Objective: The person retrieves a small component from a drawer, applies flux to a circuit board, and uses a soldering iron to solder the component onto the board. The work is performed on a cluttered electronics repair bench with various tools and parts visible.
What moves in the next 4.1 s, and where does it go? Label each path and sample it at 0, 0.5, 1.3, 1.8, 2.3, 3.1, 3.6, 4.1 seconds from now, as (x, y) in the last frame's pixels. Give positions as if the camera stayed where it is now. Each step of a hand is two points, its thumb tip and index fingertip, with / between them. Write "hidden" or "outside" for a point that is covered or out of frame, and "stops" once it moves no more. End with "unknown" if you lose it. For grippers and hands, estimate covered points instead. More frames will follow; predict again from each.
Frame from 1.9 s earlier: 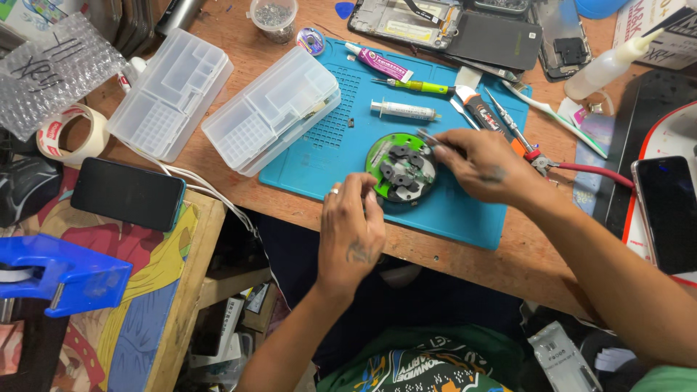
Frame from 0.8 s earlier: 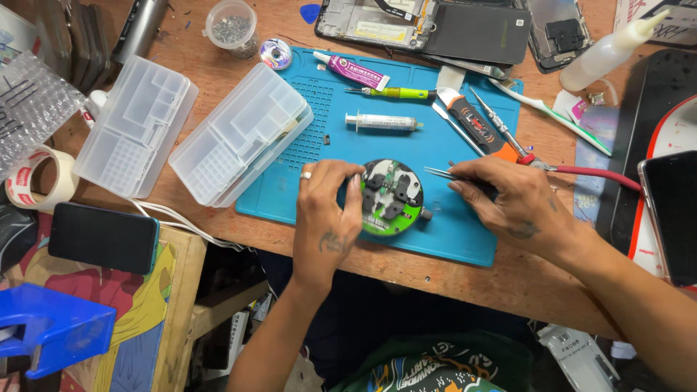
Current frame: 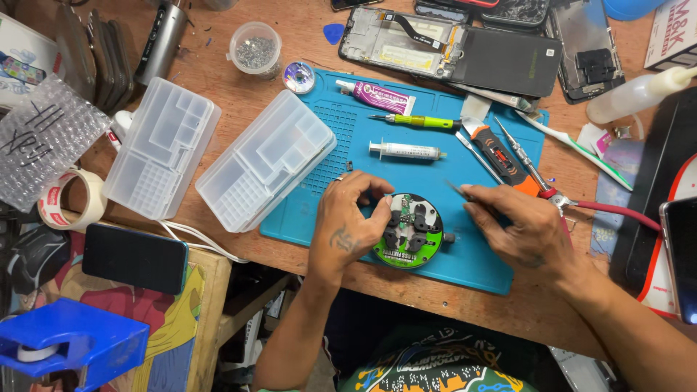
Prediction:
metal tweezers: (481, 206) (472, 242) (327, 237) (304, 230) (329, 222) (342, 205) stops
gray soldering iron: hidden hidden hidden hidden hidden (611, 214) (521, 182) (520, 191)
left hand: (389, 199)/(387, 193) (439, 254)/(459, 232) (349, 225)/(342, 219) (323, 216)/(318, 213) (349, 217)/(344, 209) (366, 207)/(362, 201) (364, 202)/(362, 200) (361, 198)/(363, 198)
right hand: (470, 211)/(468, 190) (472, 242)/(468, 221) outside outside unknown

